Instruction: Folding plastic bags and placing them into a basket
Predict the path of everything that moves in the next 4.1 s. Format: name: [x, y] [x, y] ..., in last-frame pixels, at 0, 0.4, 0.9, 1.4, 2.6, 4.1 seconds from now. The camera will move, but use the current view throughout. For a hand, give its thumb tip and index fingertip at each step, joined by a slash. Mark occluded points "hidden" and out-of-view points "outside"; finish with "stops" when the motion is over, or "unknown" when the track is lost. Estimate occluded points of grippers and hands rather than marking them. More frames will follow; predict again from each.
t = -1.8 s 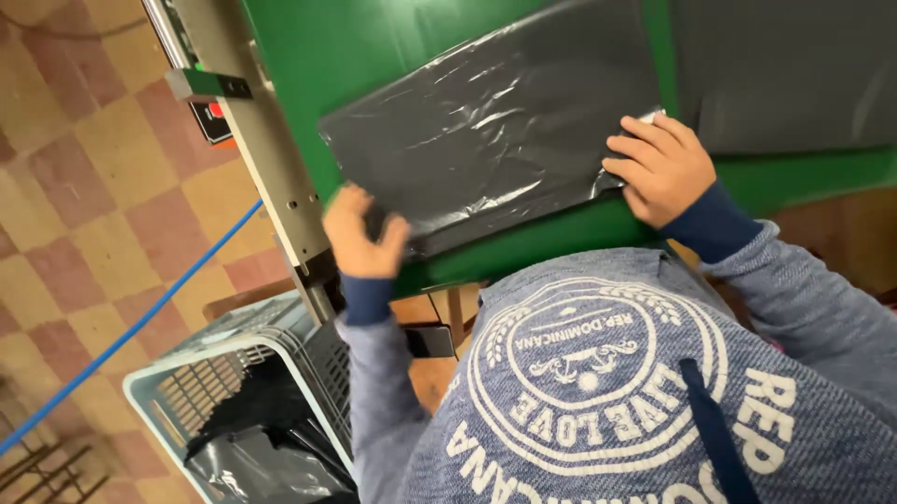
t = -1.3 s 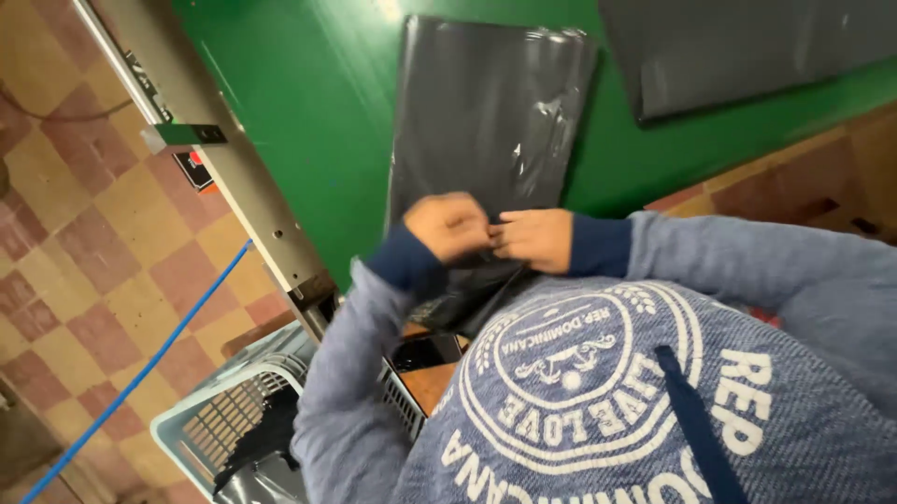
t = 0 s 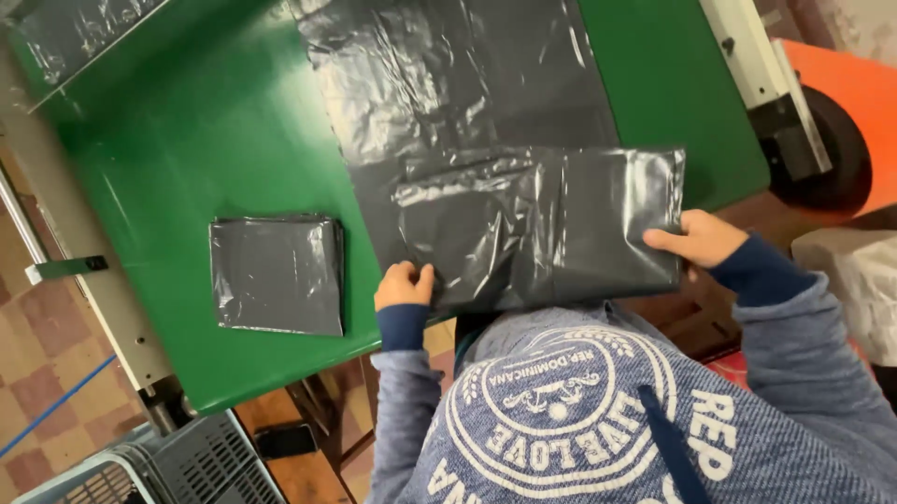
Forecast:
black plastic bag: [498, 175] [459, 1] outside outside [444, 73] [429, 205]
left hand: [427, 264]/[415, 279] [329, 122]/[325, 137] [367, 86]/[349, 100] [424, 21]/[389, 8] [428, 197]/[410, 171] [350, 236]/[328, 245]
right hand: [642, 239]/[664, 261] outside outside outside [579, 74]/[566, 69] [511, 151]/[510, 140]

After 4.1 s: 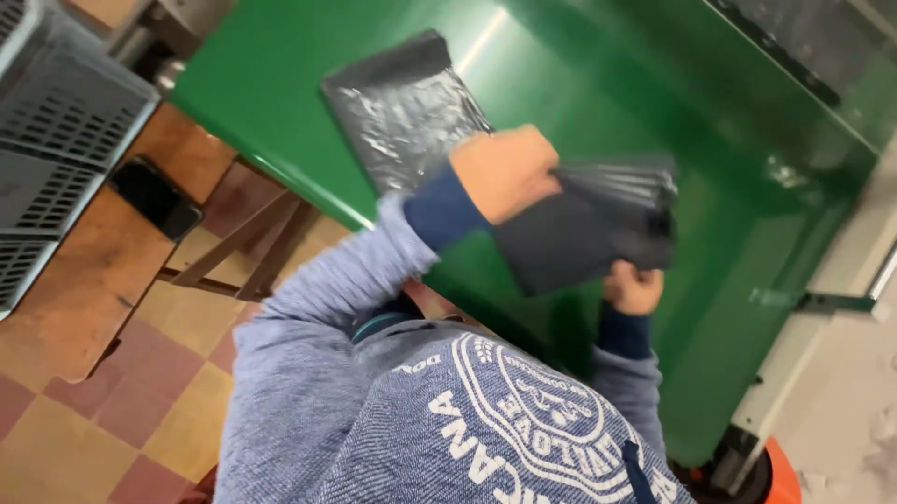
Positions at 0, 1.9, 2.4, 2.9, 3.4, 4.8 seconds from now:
black plastic bag: [589, 227] hidden outside outside outside hidden
black smartphone: [154, 199] [195, 226] [202, 252] [185, 251] [209, 250] outside
right hand: [622, 261]/[629, 255] [205, 260]/[230, 226] [226, 291]/[245, 236] [234, 269]/[238, 240] [263, 274]/[277, 252] [476, 336]/[487, 339]

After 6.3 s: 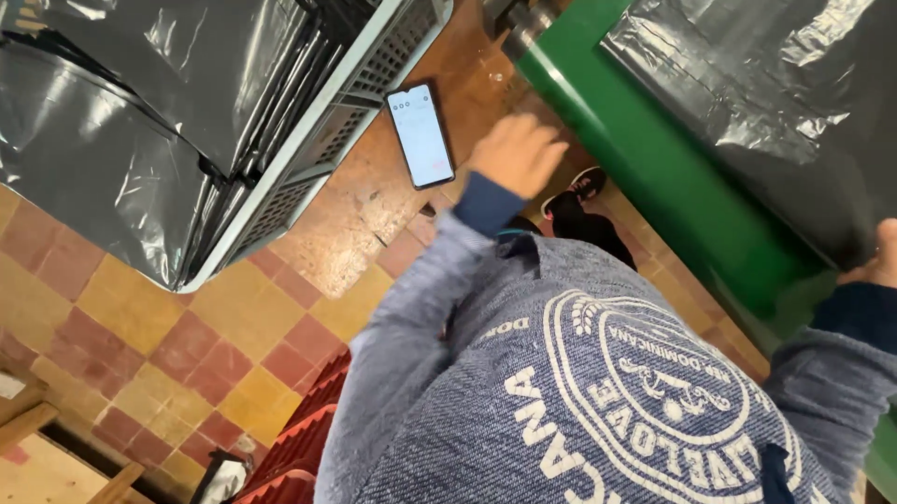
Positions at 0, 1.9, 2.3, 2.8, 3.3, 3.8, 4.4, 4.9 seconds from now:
black plastic bag: [771, 112] [751, 185] [747, 185] [745, 181] [735, 177] [728, 176] [725, 174] [726, 192]
left hand: [556, 147]/[541, 144] [605, 163]/[594, 138] [605, 165]/[594, 136] [605, 164]/[594, 135] [607, 167]/[591, 141] [607, 161]/[587, 139] [602, 162]/[582, 137] [611, 159]/[597, 133]

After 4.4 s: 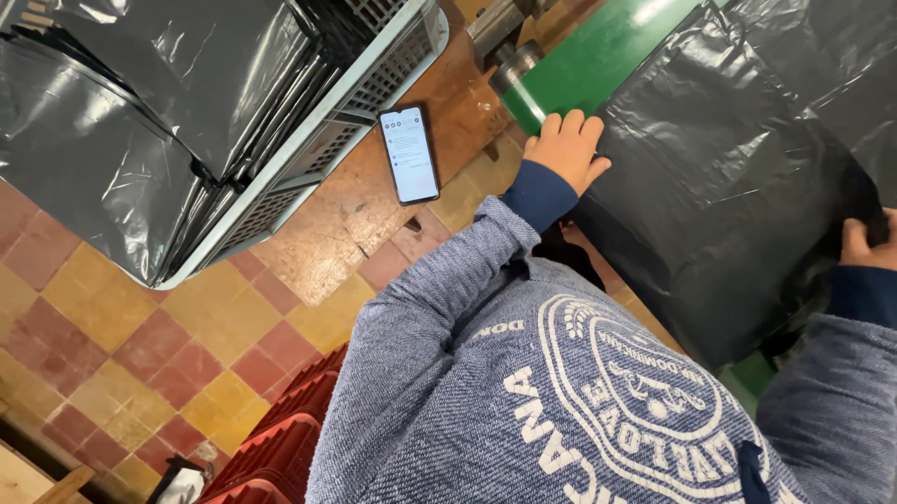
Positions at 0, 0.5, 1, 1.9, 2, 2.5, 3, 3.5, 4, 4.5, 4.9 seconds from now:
black plastic bag: [729, 182] [722, 197] [879, 118] outside outside [796, 154] [704, 204] [709, 148] [735, 81] stops
left hand: [608, 164]/[588, 138] [617, 159]/[604, 133] [789, 36]/outside outside outside [728, 10]/outside [690, 222]/[679, 211] [727, 149]/[764, 93] [729, 280]/[702, 253] outside outside
right hand: [856, 217]/[865, 212] [857, 241]/[879, 230] outside outside outside [811, 294]/[834, 282] [653, 272]/[665, 260] outside [879, 447]/[868, 449] outside outside

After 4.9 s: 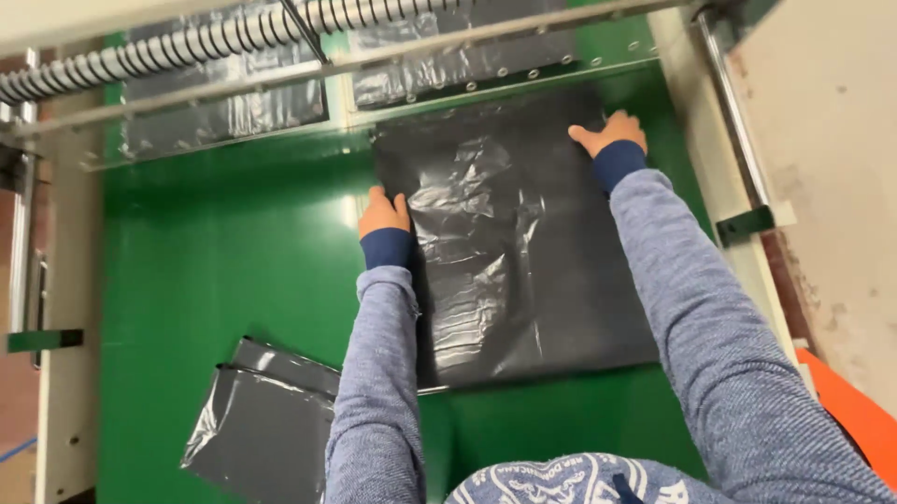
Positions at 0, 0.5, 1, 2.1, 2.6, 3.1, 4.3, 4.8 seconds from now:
black plastic bag: [264, 427] [264, 427] [264, 427] outside outside [292, 476] outside outside
black plastic bag: [512, 238] [504, 252] [452, 348] [558, 425] [542, 453] [520, 492] [474, 375] [499, 436]
left hand: [399, 196]/[383, 192] [427, 205]/[465, 215] [319, 322]/[291, 310] outside outside [248, 432]/[241, 424] [398, 385]/[387, 380] [455, 398]/[447, 400]
right hand: [570, 131]/[616, 124] [586, 148]/[595, 143] [592, 373]/[571, 352] [638, 394]/[634, 389] unknown

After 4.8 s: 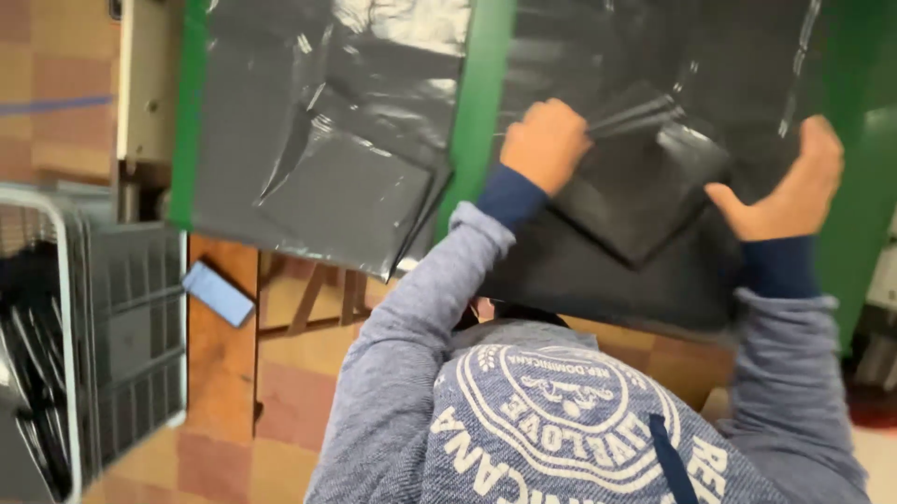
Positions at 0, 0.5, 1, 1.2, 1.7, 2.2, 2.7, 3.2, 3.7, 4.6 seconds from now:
black plastic bag: [357, 185] [357, 185] [392, 192] [383, 130] [403, 209] [174, 374] outside hidden hidden hidden
black plastic bag: [638, 175] [598, 189] [577, 173] [476, 190] [447, 200] [296, 284] outside outside hidden hidden
black plastic bag: [315, 84] [315, 84] [315, 84] [315, 84] [315, 84] [315, 84] [315, 84] [412, 167] [373, 228] [442, 93]
left hand: [580, 146]/[568, 147] [299, 177]/[275, 173] [386, 129]/[371, 124] [384, 119]/[375, 120] [404, 159]/[374, 144] [171, 312]/[135, 296] outside [290, 276]/[283, 264] [246, 317]/[262, 319] [339, 36]/outside
right hand: [703, 193]/[790, 133] [670, 170]/[673, 167] [646, 165]/[655, 171] [541, 159]/[534, 151] [465, 163]/[461, 154] [362, 286]/[354, 259] outside [487, 289]/[493, 287] [525, 374]/[525, 370] outside

